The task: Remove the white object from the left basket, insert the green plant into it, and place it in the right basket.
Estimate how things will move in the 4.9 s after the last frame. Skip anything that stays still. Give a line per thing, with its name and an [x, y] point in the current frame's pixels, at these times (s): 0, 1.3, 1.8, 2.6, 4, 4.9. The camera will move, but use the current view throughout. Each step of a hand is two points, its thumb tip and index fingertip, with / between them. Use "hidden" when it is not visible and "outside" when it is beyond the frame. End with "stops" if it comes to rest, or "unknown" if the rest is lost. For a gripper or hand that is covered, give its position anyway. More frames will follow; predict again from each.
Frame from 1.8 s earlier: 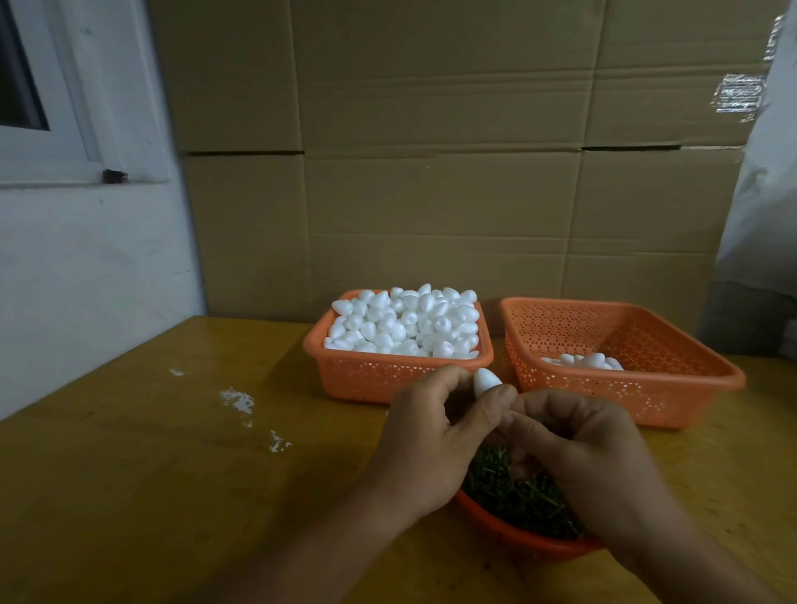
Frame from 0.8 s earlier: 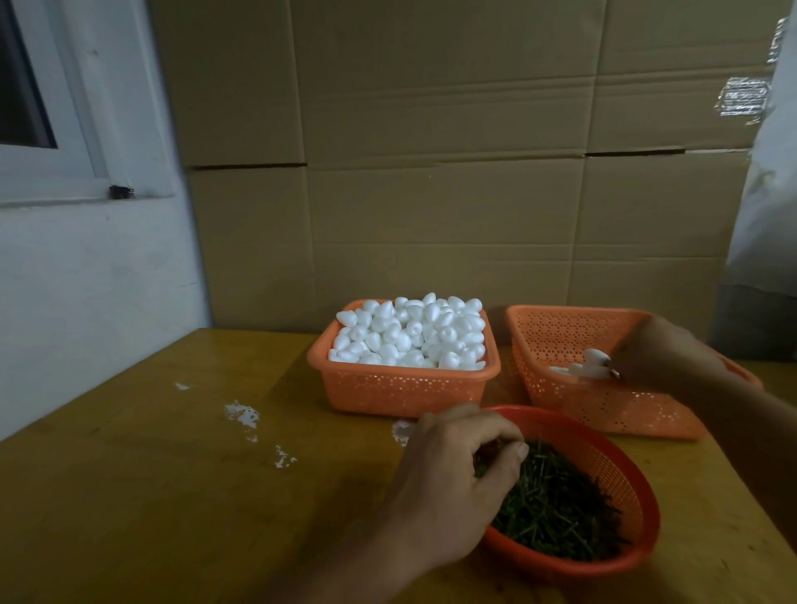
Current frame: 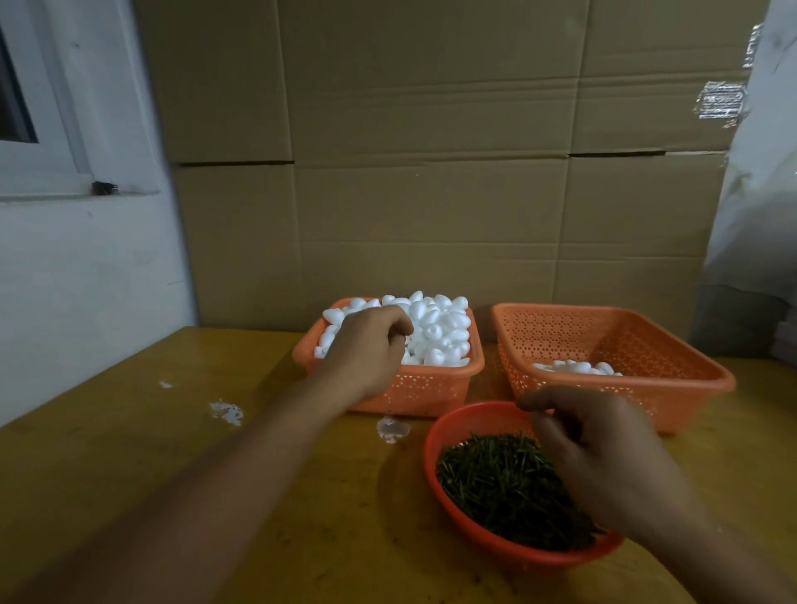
white foam egg: hidden [421, 315] [457, 391] [480, 394] [467, 406] [477, 386]
left hand: [396, 332]/[412, 333] [427, 329]/[416, 309] [467, 406]/[476, 397] [494, 403]/[493, 400] [479, 383]/[469, 407] [489, 389]/[497, 394]
right hand: [534, 414]/[510, 404] [511, 439]/[499, 431] [513, 463]/[499, 458] [499, 480]/[509, 477] [486, 429]/[483, 429] [490, 422]/[481, 426]

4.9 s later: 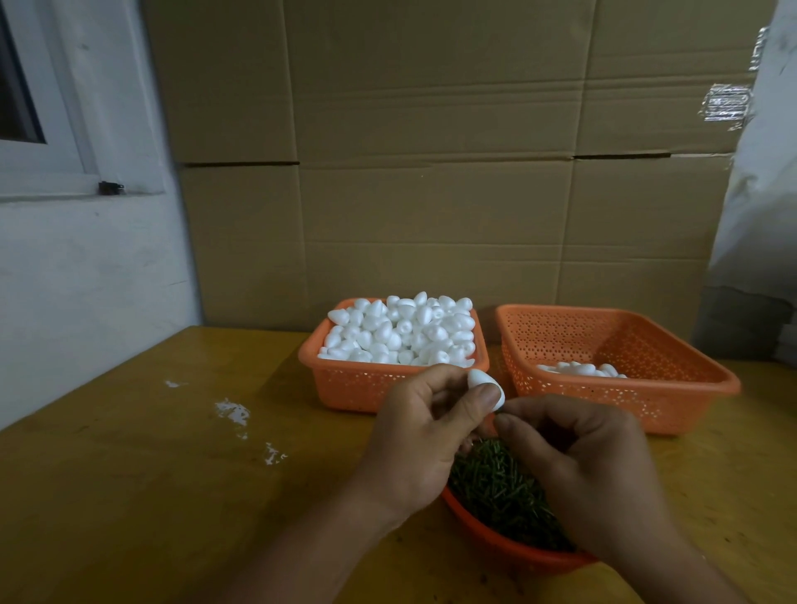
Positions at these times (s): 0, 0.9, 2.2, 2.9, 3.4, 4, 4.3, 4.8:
white foam egg: [486, 389] [535, 341] [600, 363] hidden hidden hidden hidden hidden
white foam egg: hidden hidden hidden hidden hidden [423, 320] [451, 354] [485, 412]
left hand: [496, 390]/[504, 396] [509, 418]/[499, 423] [476, 405]/[475, 401] [396, 352]/[376, 342] [391, 361]/[375, 316] [423, 325]/[422, 308] [456, 354]/[457, 335] [485, 429]/[510, 394]
right hand: [497, 424]/[489, 427] [544, 362]/[537, 364] [562, 395]/[536, 382] [527, 416]/[517, 410] [520, 421]/[510, 420] [516, 427]/[510, 423] [513, 453]/[487, 436] [499, 478]/[495, 468]

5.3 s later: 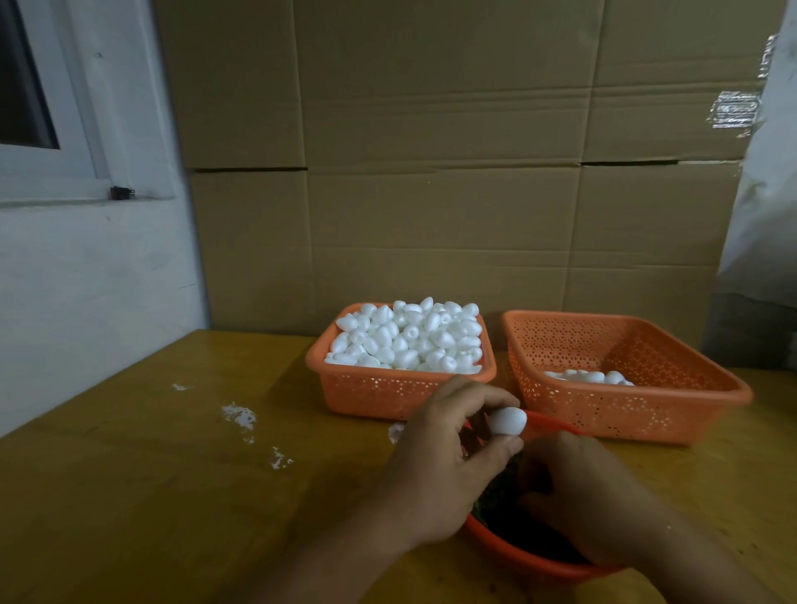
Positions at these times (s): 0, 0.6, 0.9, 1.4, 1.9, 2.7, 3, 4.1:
white foam egg: [507, 421] [482, 403] [473, 403] [479, 414] [487, 417] [491, 398] [490, 398] [570, 332]
small green stem: hidden [515, 425] [507, 407] [497, 415] [501, 421] hidden hidden hidden
left hand: [521, 436]/[522, 407] [482, 390]/[492, 406] [474, 376]/[483, 401] [485, 383]/[492, 417] [498, 395]/[492, 420] [498, 395]/[512, 409] [507, 394]/[506, 413] [527, 440]/[513, 453]
right hand: [517, 498]/[515, 484] [524, 434]/[536, 434] [517, 425]/[513, 412] [507, 433]/[492, 419] [503, 436]/[497, 431] [500, 430]/[493, 435] [494, 431]/[491, 440] [573, 346]/[578, 359]

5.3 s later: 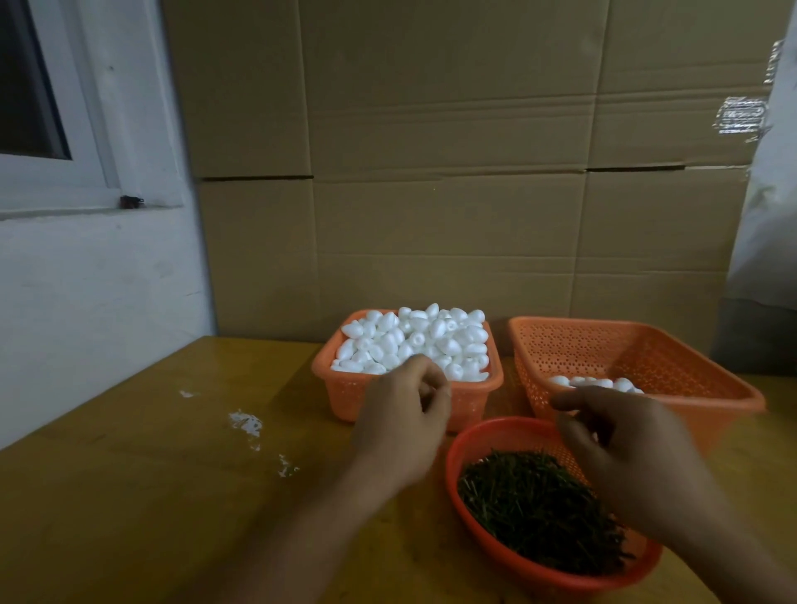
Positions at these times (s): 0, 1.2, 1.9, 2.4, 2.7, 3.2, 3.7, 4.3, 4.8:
white foam egg: hidden [431, 331] [498, 413] [511, 428] [511, 426] [478, 414] [470, 416] [476, 427] [487, 424]
small green stem: hidden hidden hidden hidden hidden hidden [511, 422] [493, 431] [501, 431]
left hand: [445, 387]/[451, 394] [431, 334]/[439, 330] [496, 410]/[518, 397] [527, 429]/[525, 423] [522, 422]/[515, 413] [474, 382]/[507, 419] [465, 375]/[471, 429] [473, 378]/[478, 433] [484, 383]/[493, 430]
right hand: [559, 419]/[542, 405] [535, 453]/[526, 437] [535, 483]/[511, 473] [515, 508]/[525, 500] [519, 499]/[537, 506] [531, 444]/[551, 482] [520, 428]/[521, 437] [501, 440]/[502, 442] [500, 450]/[501, 435]

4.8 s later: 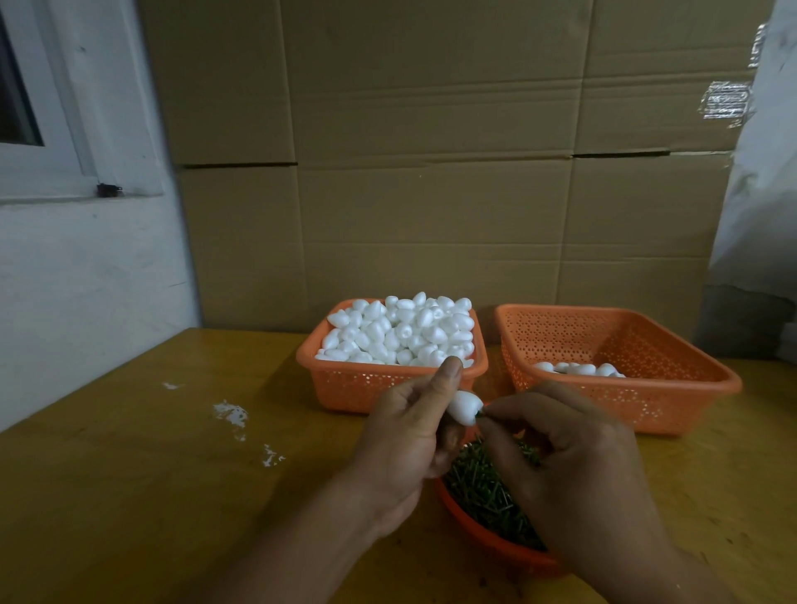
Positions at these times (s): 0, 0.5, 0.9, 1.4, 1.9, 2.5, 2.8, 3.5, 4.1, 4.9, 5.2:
white foam egg: [464, 407] [482, 388] [476, 391] [472, 393] [488, 377] [586, 347] [586, 358] [605, 368] stops
white foam egg: hidden hidden hidden hidden hidden hidden hidden hidden hidden [429, 318] [444, 363]
left hand: [463, 368]/[474, 414] [484, 396]/[497, 389] [485, 394]/[487, 398] [488, 394]/[485, 401] [487, 388]/[496, 361] [485, 405]/[492, 408] [488, 414]/[493, 412] [421, 364]/[425, 362] [440, 339]/[429, 308] [440, 325]/[427, 317] [449, 358]/[460, 343]
right hand: [480, 434]/[481, 419] [491, 420]/[490, 428] [479, 423]/[480, 431] [476, 423]/[474, 434] [490, 406]/[488, 419] [579, 346]/[609, 364] [596, 362]/[608, 366] [549, 418]/[519, 388] [537, 421]/[520, 404] [530, 423]/[515, 408] [525, 436]/[512, 412]

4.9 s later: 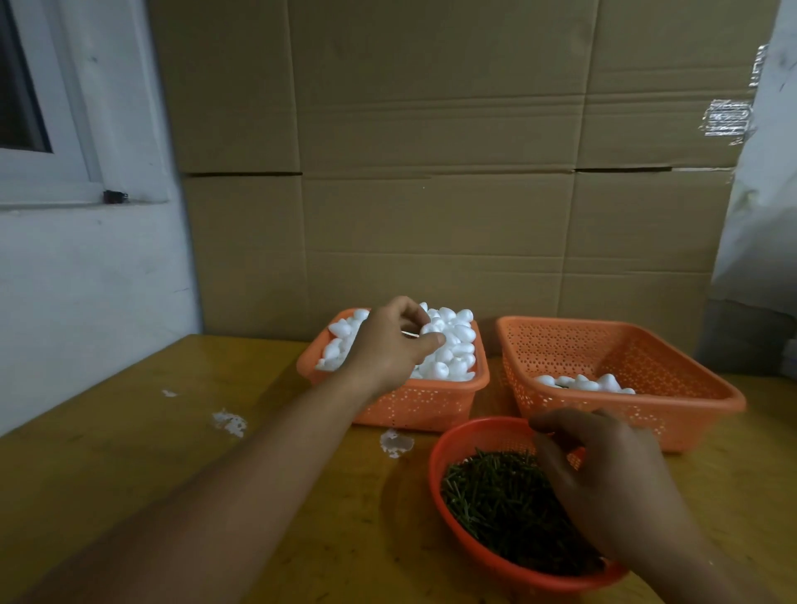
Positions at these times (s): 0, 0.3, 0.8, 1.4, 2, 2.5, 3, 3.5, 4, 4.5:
white foam egg: [431, 330] [445, 376] [467, 418] [471, 413] [465, 411] [466, 416] [468, 415] [475, 415] [481, 396] [492, 382]
left hand: [442, 338]/[429, 329] [450, 372]/[462, 358] [481, 435]/[491, 411] [465, 409]/[485, 398] [458, 391]/[481, 411] [463, 389]/[486, 419] [466, 384]/[489, 420] [475, 385]/[487, 423] [493, 399]/[504, 406] [503, 394]/[512, 414]
right hand: [532, 440]/[517, 423] [527, 453]/[513, 427] [493, 505]/[526, 515] [508, 485]/[507, 492] [506, 425]/[506, 436] [512, 421]/[507, 415] [504, 439]/[496, 424] [496, 440]/[490, 432] [497, 431]/[489, 439] [502, 418]/[487, 419]

